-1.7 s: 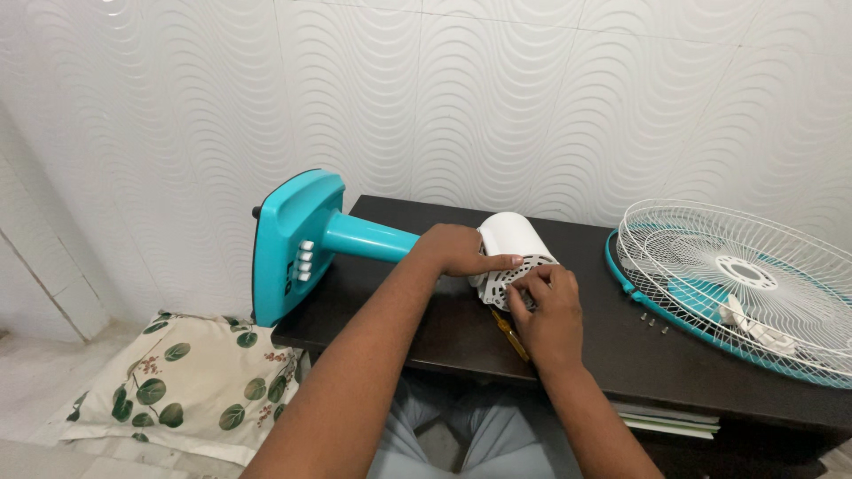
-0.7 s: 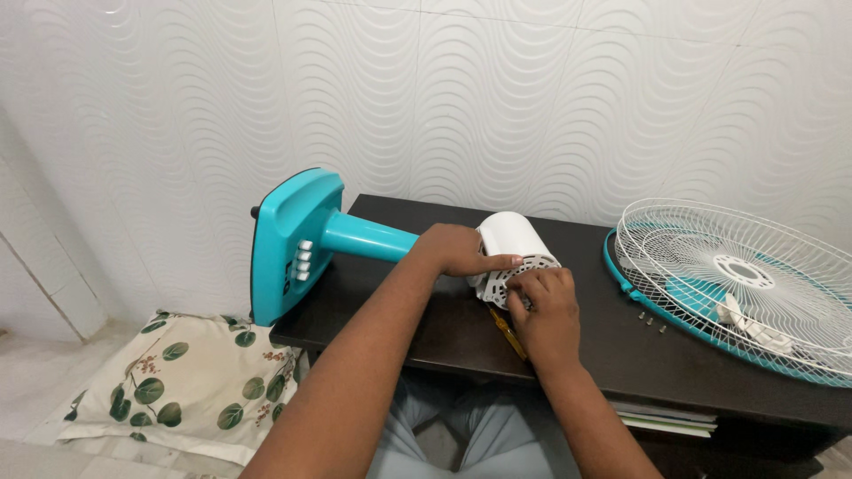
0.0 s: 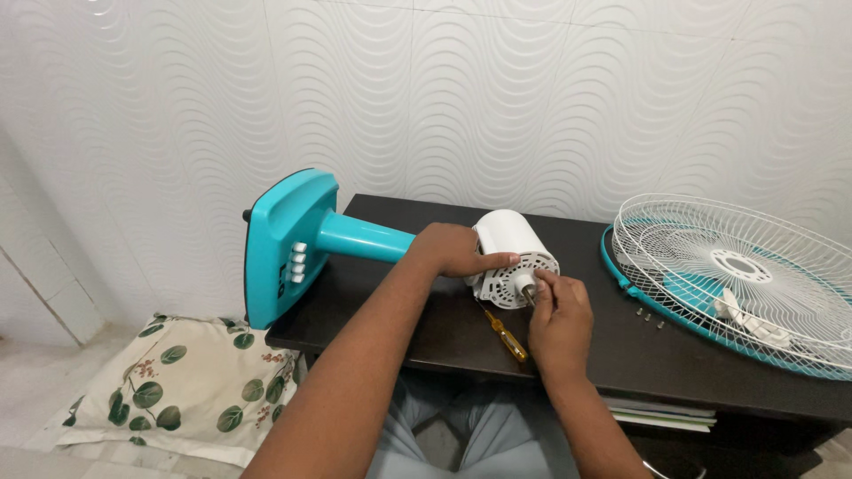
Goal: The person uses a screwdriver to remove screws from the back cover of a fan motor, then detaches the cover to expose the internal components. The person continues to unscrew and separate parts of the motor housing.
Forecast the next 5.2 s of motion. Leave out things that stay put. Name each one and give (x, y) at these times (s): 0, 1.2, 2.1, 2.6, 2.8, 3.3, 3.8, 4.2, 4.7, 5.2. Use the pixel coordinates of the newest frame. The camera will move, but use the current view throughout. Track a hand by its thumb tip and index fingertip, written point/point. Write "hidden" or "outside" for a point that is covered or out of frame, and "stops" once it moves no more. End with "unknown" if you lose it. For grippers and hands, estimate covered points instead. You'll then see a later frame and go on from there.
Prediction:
yellow-handled screwdriver: (505, 334) (505, 334) (505, 334) (505, 334) (505, 334) (505, 334) (505, 334) (503, 343) (585, 356) hidden
small metal screw: (537, 278) hidden hidden hidden hidden (671, 335) stops
left hand: (516, 265)/(463, 267) (515, 267)/(463, 261) (517, 266)/(462, 265) (517, 267)/(464, 267) (517, 267)/(463, 267) (515, 266)/(462, 268) (515, 265)/(462, 267) (514, 267)/(460, 268) (513, 266)/(460, 260) (504, 242)/(463, 262)
right hand: (540, 283)/(538, 271) (676, 351)/(679, 338) (656, 366)/(668, 344) (644, 353)/(669, 338) (641, 351)/(667, 335) (623, 371)/(655, 352) (525, 357)/(547, 349) (507, 357)/(521, 346) (582, 372)/(596, 384) (559, 285)/(572, 267)

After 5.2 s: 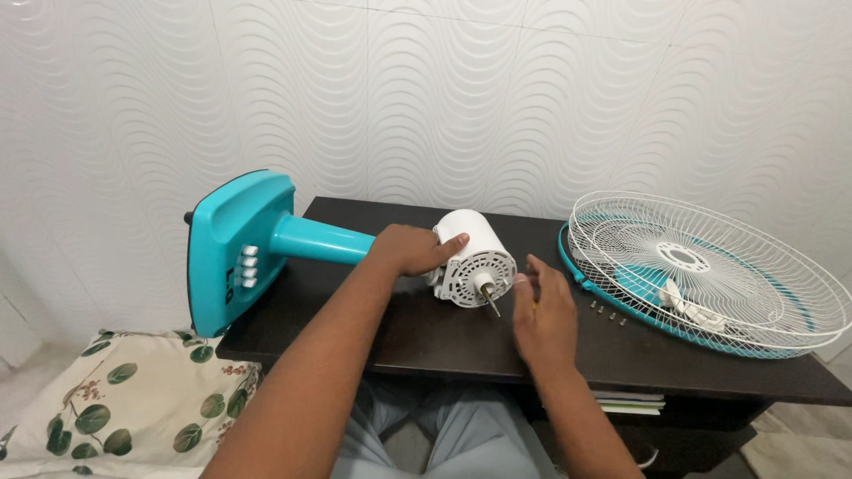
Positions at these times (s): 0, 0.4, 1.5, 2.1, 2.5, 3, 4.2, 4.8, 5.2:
teal table fan body with white motor: (334, 243) (334, 244) (342, 234) (347, 215) (330, 232) (320, 238) (328, 231) stops
yellow-handled screwdriver: hidden hidden (541, 313) (541, 313) (541, 313) (541, 313) (541, 313) (541, 313) (526, 301)
left hand: (467, 240)/(428, 261) (466, 241)/(427, 265) (394, 245)/(399, 237) (400, 218)/(401, 220) (389, 229)/(388, 234) (375, 230)/(374, 237) (381, 229)/(381, 238) stops
right hand: (519, 280)/(532, 261) (475, 302)/(489, 245) (474, 284)/(526, 236) (484, 276)/(517, 253) (459, 295)/(494, 259) (472, 282)/(483, 262) (466, 287)/(486, 275) (504, 280)/(512, 273) (528, 304)/(535, 297)

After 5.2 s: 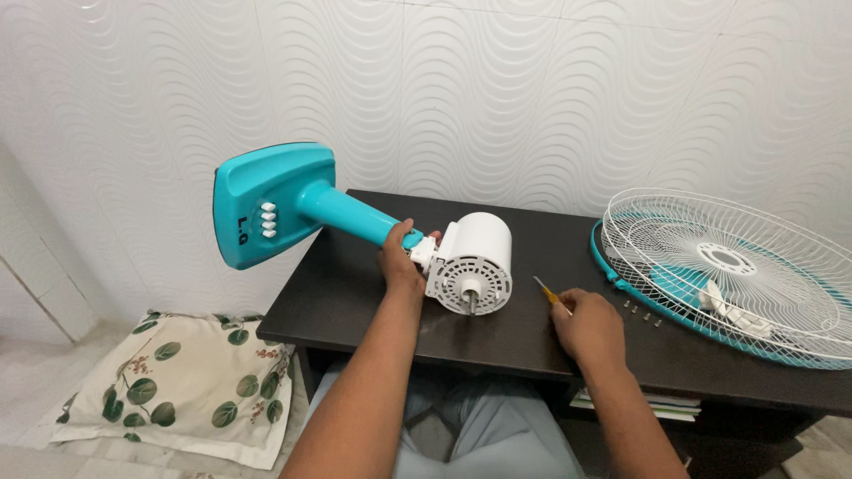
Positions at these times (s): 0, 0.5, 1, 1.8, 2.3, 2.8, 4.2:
yellow-handled screwdriver: (554, 299) (554, 296) (555, 286) (539, 281) (517, 287) hidden (526, 282)
right hand: (557, 303)/(565, 296) (551, 296)/(552, 293) (549, 287)/(549, 287) (530, 280)/(540, 285) (521, 294)/(525, 283) (513, 314)/(529, 286) (496, 288)/(523, 278)

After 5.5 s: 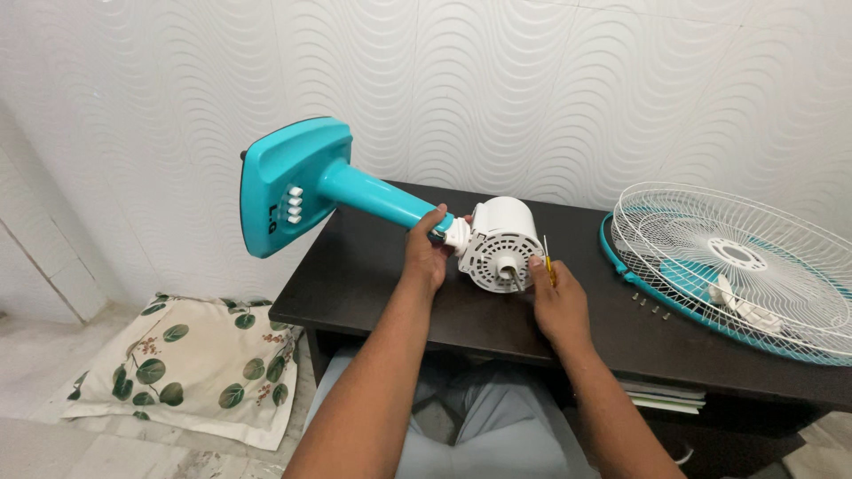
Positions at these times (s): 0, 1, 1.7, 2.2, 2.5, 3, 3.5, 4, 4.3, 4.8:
teal table fan body with white motor: (382, 200) (402, 159) (376, 183) (373, 189) (371, 189) (373, 187) (375, 191) stops
yellow-handled screwdriver: (550, 270) (559, 256) (543, 288) (544, 299) (553, 300) (558, 300) (561, 298) (553, 297) stops
left hand: (442, 208)/(442, 209) (450, 212)/(475, 198) (463, 204)/(465, 205) (454, 202)/(457, 202) (455, 202)/(461, 200) (457, 202)/(463, 201) (455, 204)/(457, 202) (449, 203)/(459, 205) (448, 201)/(455, 204) (444, 205)/(453, 206)
right hand: (535, 260)/(540, 287) (553, 249)/(519, 266) (553, 272)/(534, 278) (547, 303)/(540, 296) (546, 301)/(547, 287) (549, 303)/(549, 286) (551, 298)/(549, 284) (546, 299)/(542, 287) (549, 293)/(548, 279) (545, 298)/(541, 283)

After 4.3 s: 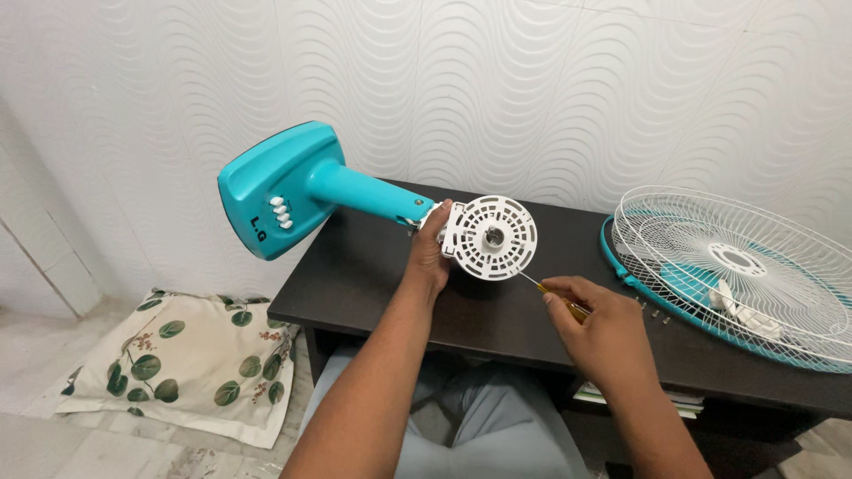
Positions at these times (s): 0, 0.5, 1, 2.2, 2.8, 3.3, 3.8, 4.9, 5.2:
yellow-handled screwdriver: (559, 299) (555, 299) (555, 295) (554, 293) (546, 284) (523, 276) (533, 281) (542, 296) (543, 302)
right hand: (550, 298)/(549, 284) (546, 303)/(542, 287) (546, 301)/(542, 284) (548, 303)/(539, 283) (544, 297)/(535, 282) (535, 294)/(528, 275) (533, 292)/(522, 277) (540, 301)/(534, 293) (539, 308)/(535, 295)

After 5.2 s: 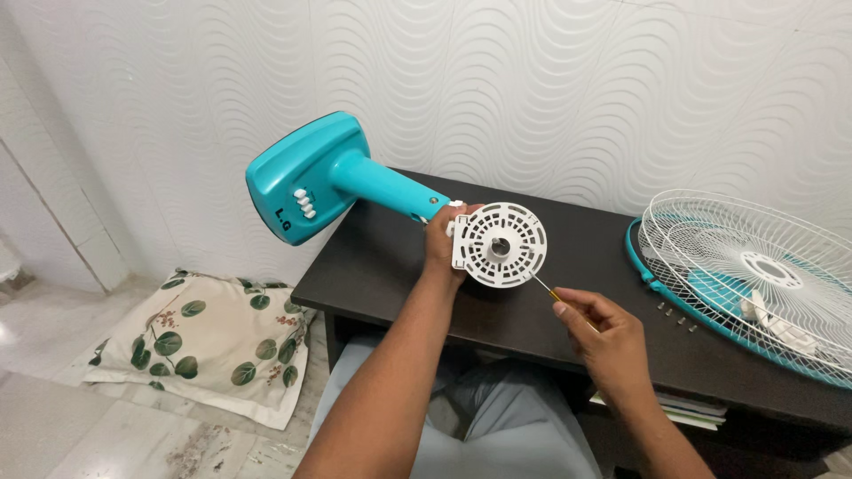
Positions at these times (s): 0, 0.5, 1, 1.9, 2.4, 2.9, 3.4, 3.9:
yellow-handled screwdriver: (563, 303) (572, 310) (574, 306) (571, 292) (576, 295) (568, 302) (555, 303) (553, 287)
right hand: (559, 309)/(555, 296) (560, 309)/(561, 294) (563, 310)/(562, 294) (566, 301)/(561, 284) (563, 301)/(558, 289) (557, 303)/(553, 296) (550, 305)/(553, 297) (551, 293)/(553, 284)

